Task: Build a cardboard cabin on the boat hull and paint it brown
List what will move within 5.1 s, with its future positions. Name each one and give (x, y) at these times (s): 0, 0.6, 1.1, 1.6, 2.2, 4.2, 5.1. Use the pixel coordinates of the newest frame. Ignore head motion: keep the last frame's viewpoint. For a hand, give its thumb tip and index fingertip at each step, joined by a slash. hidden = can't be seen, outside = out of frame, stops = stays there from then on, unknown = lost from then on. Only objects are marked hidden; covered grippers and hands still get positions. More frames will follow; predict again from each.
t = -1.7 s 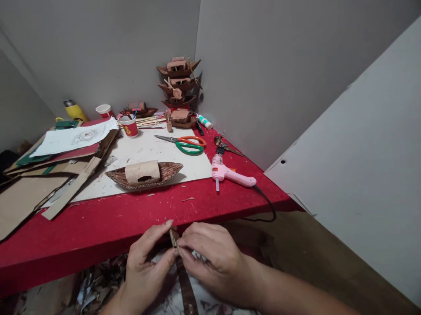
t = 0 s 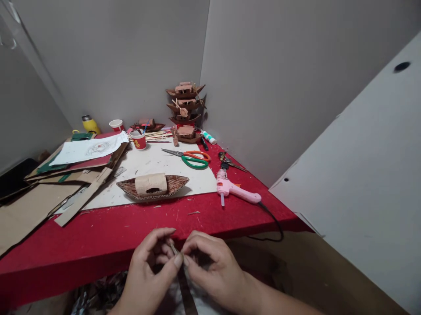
small corrugated cardboard piece: (174, 250) (177, 251) (174, 253) (173, 255) (172, 262) (128, 222) (81, 234)
scissors with green and orange handles: (188, 157) (188, 157) (188, 157) (188, 157) (188, 157) (183, 159) (186, 221)
left hand: (180, 253)/(177, 236) (177, 263)/(180, 243) (169, 261)/(173, 249) (173, 264)/(179, 248) (174, 266)/(179, 283) (134, 218)/(128, 215) (76, 231)/(83, 220)
right hand: (185, 257)/(185, 264) (186, 266)/(184, 274) (182, 270)/(185, 269) (181, 267)/(177, 279) (183, 280)/(180, 296) (185, 163)/(185, 159) (189, 260)/(179, 218)

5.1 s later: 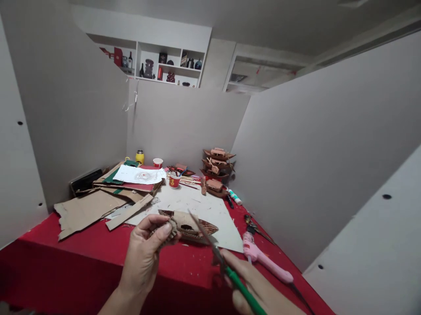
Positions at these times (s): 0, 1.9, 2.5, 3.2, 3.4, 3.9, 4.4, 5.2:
small corrugated cardboard piece: (168, 229) (258, 273) (201, 251) (173, 216) (175, 210) (180, 205) (179, 215) (180, 233)
scissors with green and orange handles: (222, 261) outside (252, 245) (220, 206) (223, 210) stops
pink hot glue gun: (261, 255) (261, 255) (261, 255) (261, 255) (261, 255) (259, 249) (305, 254) (217, 240)
left hand: (172, 225)/(166, 221) (279, 276)/(259, 268) (206, 254)/(193, 246) (176, 216)/(165, 219) (175, 210)/(165, 216) (180, 206)/(170, 206) (177, 215)/(171, 215) (175, 231)/(174, 237)
right hand: (224, 301)/(213, 257) outside unknown

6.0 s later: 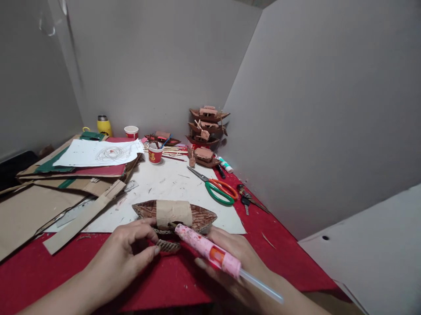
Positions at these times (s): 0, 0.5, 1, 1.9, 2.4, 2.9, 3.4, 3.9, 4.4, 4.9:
small corrugated cardboard piece: (167, 247) (168, 248) (167, 247) (167, 248) (167, 246) (166, 248) (160, 239) (158, 236) (192, 244) (194, 238)
pink hot glue gun: (215, 248) (214, 249) (227, 249) (221, 250) (228, 250) (206, 251) (241, 238) (266, 228) (275, 240) (275, 240)
left hand: (157, 248)/(158, 254) (157, 246)/(157, 254) (156, 247)/(157, 255) (155, 247)/(157, 255) (156, 246)/(158, 254) (155, 247)/(156, 258) (149, 240)/(148, 248) (154, 234)/(149, 226) (190, 243)/(175, 233) (179, 230)/(170, 228)

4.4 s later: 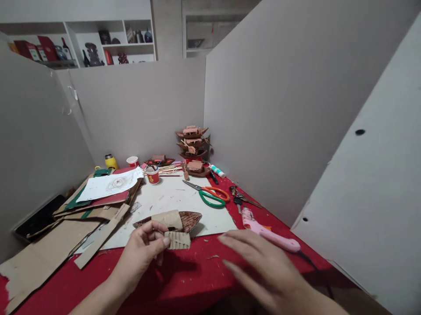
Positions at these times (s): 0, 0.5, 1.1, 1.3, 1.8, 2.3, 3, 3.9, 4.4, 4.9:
small corrugated cardboard piece: (177, 240) (176, 234) (170, 224) (169, 224) (168, 248) (188, 273) (207, 310) (203, 301) (199, 290) (195, 297)
left hand: (172, 237)/(166, 235) (164, 229)/(162, 231) (155, 227)/(152, 216) (154, 229)/(151, 214) (165, 246)/(163, 257) (190, 278)/(182, 275) outside/(207, 314) (203, 310)/(205, 305) (197, 297)/(201, 295) (194, 300)/(198, 305)
right hand: (233, 256)/(221, 239) (196, 239)/(186, 237) (180, 225)/(173, 227) (180, 225)/(174, 228) (181, 242)/(177, 240) (195, 276)/(205, 301) (215, 299)/outside (214, 295)/(218, 307) (212, 295)/(210, 297) (205, 299)/(200, 303)

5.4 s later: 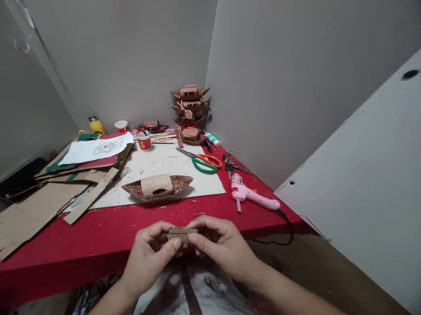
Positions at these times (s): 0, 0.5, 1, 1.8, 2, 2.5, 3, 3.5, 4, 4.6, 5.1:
small corrugated cardboard piece: (183, 234) (188, 249) (184, 237) (186, 232) (186, 236) (191, 245) (193, 248) (199, 252) (198, 254) (200, 255) (195, 254)
left hand: (183, 239)/(183, 242) (173, 253)/(191, 242) (180, 234)/(178, 241) (186, 241)/(185, 247) (185, 242)/(184, 247) (186, 253)/(192, 251) (187, 256)/(195, 251) (192, 263)/(204, 254) (192, 265)/(204, 257) (192, 269)/(205, 258) (191, 252)/(196, 253)
right hand: (186, 237)/(184, 238) (191, 229)/(189, 239) (187, 237)/(188, 238) (187, 233)/(189, 242) (185, 240)/(189, 247) (192, 238)/(197, 255) (193, 255)/(200, 268) (196, 250)/(203, 274) (197, 253)/(203, 275) (199, 258)/(206, 276) (202, 266)/(213, 290)

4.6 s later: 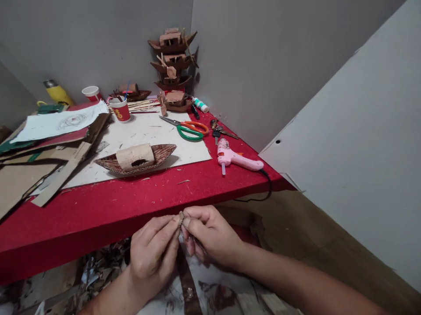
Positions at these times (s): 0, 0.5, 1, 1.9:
small corrugated cardboard piece: (180, 220) (175, 220) (164, 215) (163, 217)
left hand: (173, 233)/(184, 222) (171, 219)/(176, 219) (164, 215)/(167, 212) (160, 223)/(165, 211)
right hand: (179, 223)/(186, 237) (182, 230)/(192, 249) (186, 229)/(184, 240) (173, 215)/(165, 215)

